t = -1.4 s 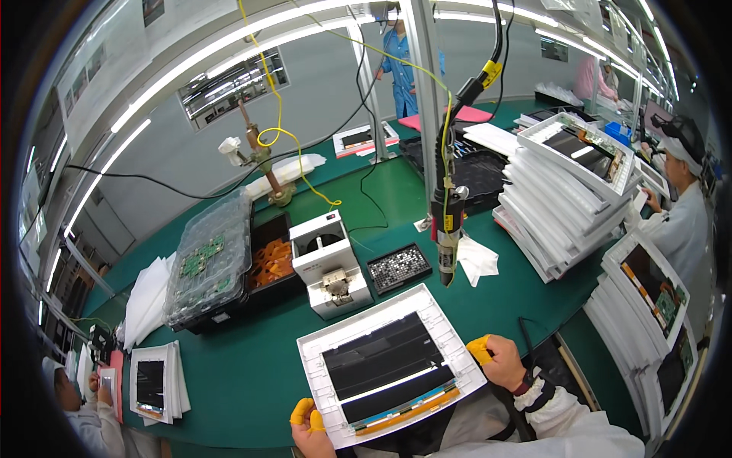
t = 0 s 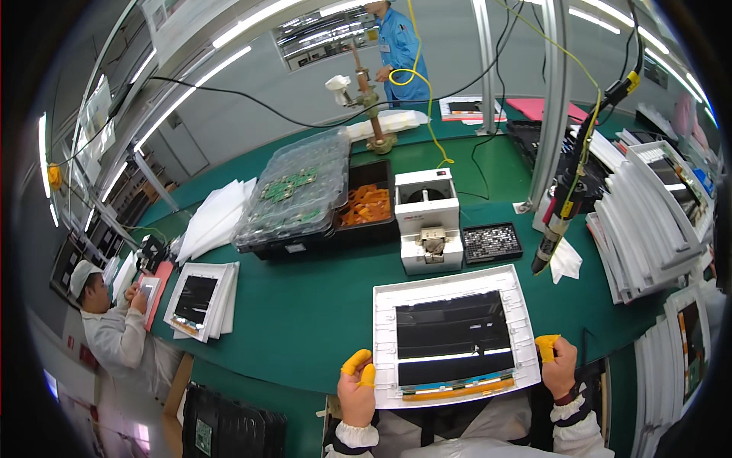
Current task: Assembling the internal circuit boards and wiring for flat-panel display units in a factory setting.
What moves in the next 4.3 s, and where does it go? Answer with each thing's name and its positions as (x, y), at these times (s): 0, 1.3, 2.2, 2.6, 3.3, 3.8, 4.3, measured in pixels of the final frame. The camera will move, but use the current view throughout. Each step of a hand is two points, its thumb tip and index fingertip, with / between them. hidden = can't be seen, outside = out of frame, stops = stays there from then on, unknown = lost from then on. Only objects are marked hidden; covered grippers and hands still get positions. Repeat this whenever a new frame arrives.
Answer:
green circuit board on black bracket: (204, 436) (204, 436) (204, 436) (192, 414) (199, 412) (190, 410) (185, 403)
right hand: (542, 345)/(541, 344) (542, 349)/(541, 341) (561, 322)/(557, 312) (556, 327)/(553, 318) unknown

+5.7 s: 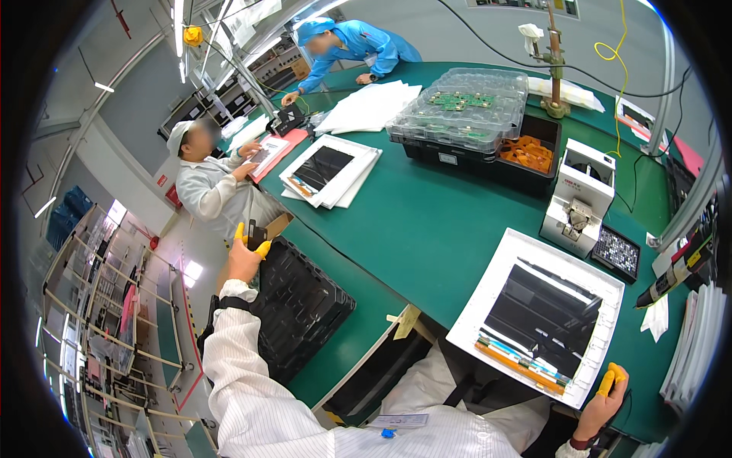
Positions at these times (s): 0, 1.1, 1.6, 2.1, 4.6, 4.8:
green circuit board on black bracket: (254, 237) (473, 319) (497, 340) (540, 350) (588, 337) (588, 336)
left hand: (267, 245)/(241, 227) (487, 344)/(497, 266) (536, 377)/(558, 330) (454, 302)/(461, 276) (527, 369)/(543, 358) (528, 372)/(544, 358)
right hand: (609, 376)/(611, 370) (615, 385)/(617, 374) (555, 369)/(556, 354) (596, 341)/(589, 337) (608, 293)/(606, 282) (607, 293)/(606, 283)

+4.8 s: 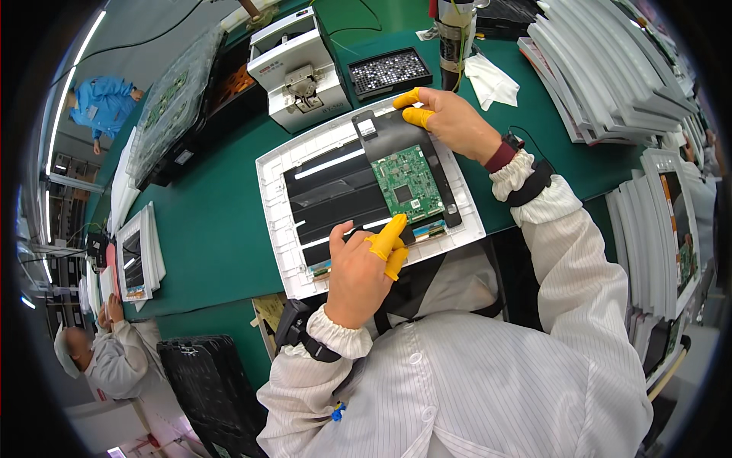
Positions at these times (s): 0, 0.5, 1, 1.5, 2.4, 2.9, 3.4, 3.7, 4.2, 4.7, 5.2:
green circuit board on black bracket: (406, 175) (405, 176) (406, 184) (407, 182) (411, 183) (408, 186) (411, 188) (425, 184) (425, 182) (406, 195) (406, 189)
left hand: (399, 253)/(398, 229) (396, 249)/(393, 220) (393, 248)/(391, 221) (390, 249)/(391, 220) (404, 253)/(395, 220) (404, 255)/(396, 227) (405, 251)/(398, 222) (414, 246)/(409, 217) (411, 246)/(408, 216) (404, 255)/(395, 226) (404, 256)/(395, 225)
right hand: (407, 114)/(400, 106) (408, 114)/(399, 106) (407, 125)/(399, 116) (408, 119)/(403, 113) (415, 120)/(411, 115) (413, 133)/(410, 124) (392, 139)/(384, 124) (392, 145)/(385, 132) (392, 148)/(382, 135) (385, 154)/(375, 134) (430, 172)/(427, 151)

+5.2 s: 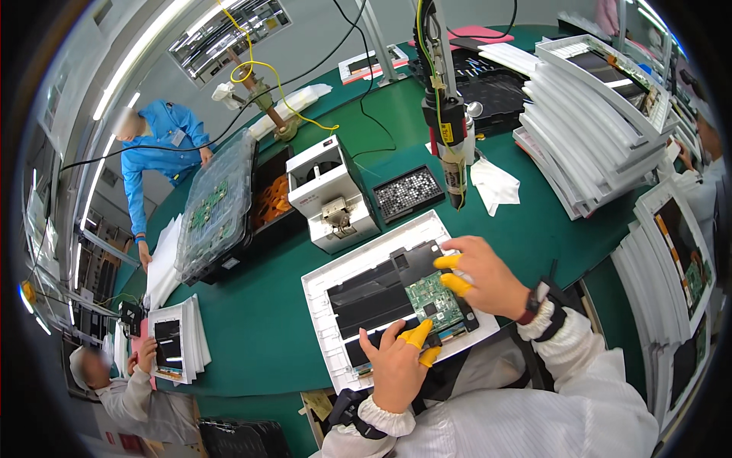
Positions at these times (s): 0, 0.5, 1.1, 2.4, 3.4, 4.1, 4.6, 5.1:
left hand: (434, 352)/(425, 328) (435, 355)/(426, 330) (423, 362)/(416, 338) (285, 316)/(274, 317) (287, 316)/(273, 315) (273, 320)/(261, 315) stops
right hand: (449, 283)/(445, 266) (495, 292)/(491, 281) (494, 294)/(491, 281) (502, 274)/(494, 266) (503, 274)/(495, 268) (490, 288)/(484, 279) (502, 202)/(495, 202) (435, 184)/(437, 179)

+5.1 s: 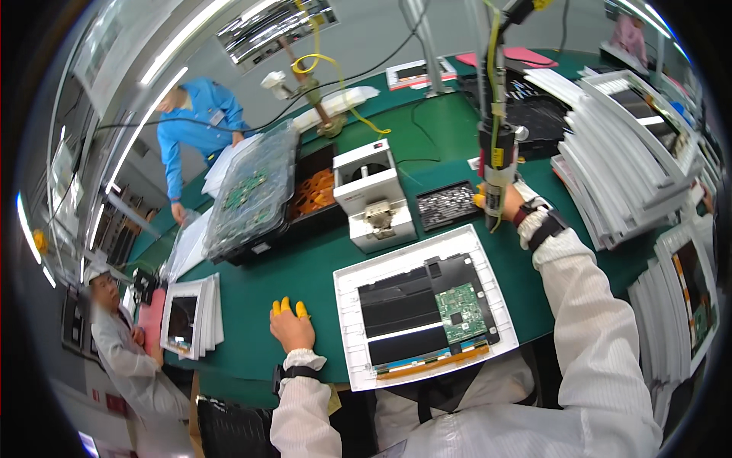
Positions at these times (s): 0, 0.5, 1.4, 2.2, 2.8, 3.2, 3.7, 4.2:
small black screw tray: (447, 205) (479, 191) (524, 194) (443, 201) (475, 186) (500, 192) (555, 207) (569, 258)
left hand: (298, 310)/(284, 302) (308, 306)/(292, 301) (298, 310)/(285, 301) (297, 309)/(283, 304) (312, 304)/(296, 301) (309, 306)/(292, 298) (308, 308)/(293, 300) (327, 304)/(312, 289)
right hand: (476, 200)/(479, 195) (513, 187)/(513, 180) (545, 198)/(555, 195) (475, 197)/(476, 193) (507, 185)/(507, 186) (541, 198)/(540, 201) (589, 227)/(585, 226) (608, 279)/(611, 284)

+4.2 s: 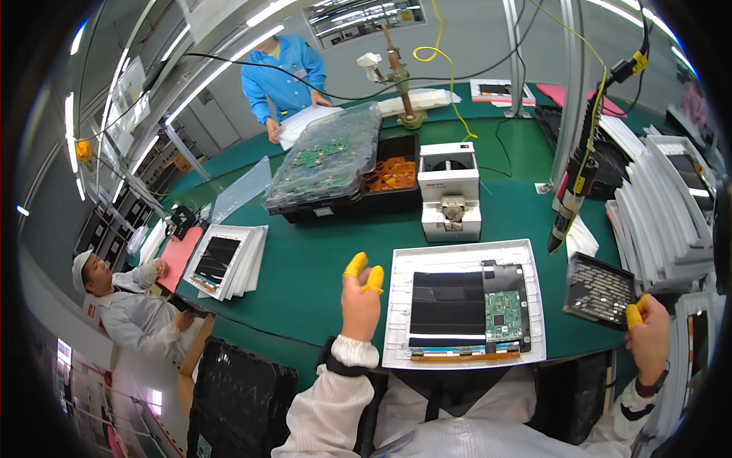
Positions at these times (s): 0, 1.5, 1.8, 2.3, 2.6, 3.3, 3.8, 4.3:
small black screw tray: (599, 291) (380, 266) (218, 267) (173, 273) (167, 267) (140, 245) (140, 245) hidden
left hand: (377, 276)/(364, 260) (349, 294)/(360, 289) (239, 271)/(240, 262) (184, 282)/(187, 278) (179, 286)/(178, 285) (175, 273)/(173, 270) (280, 244)/(282, 237) (323, 277)/(317, 263)
right hand: (630, 312)/(632, 316) (538, 290)/(535, 291) (578, 309)/(575, 315) (577, 322)/(572, 319) (580, 321)/(576, 317) (579, 321)/(576, 321) (575, 321)/(570, 316) (573, 316)/(567, 312)

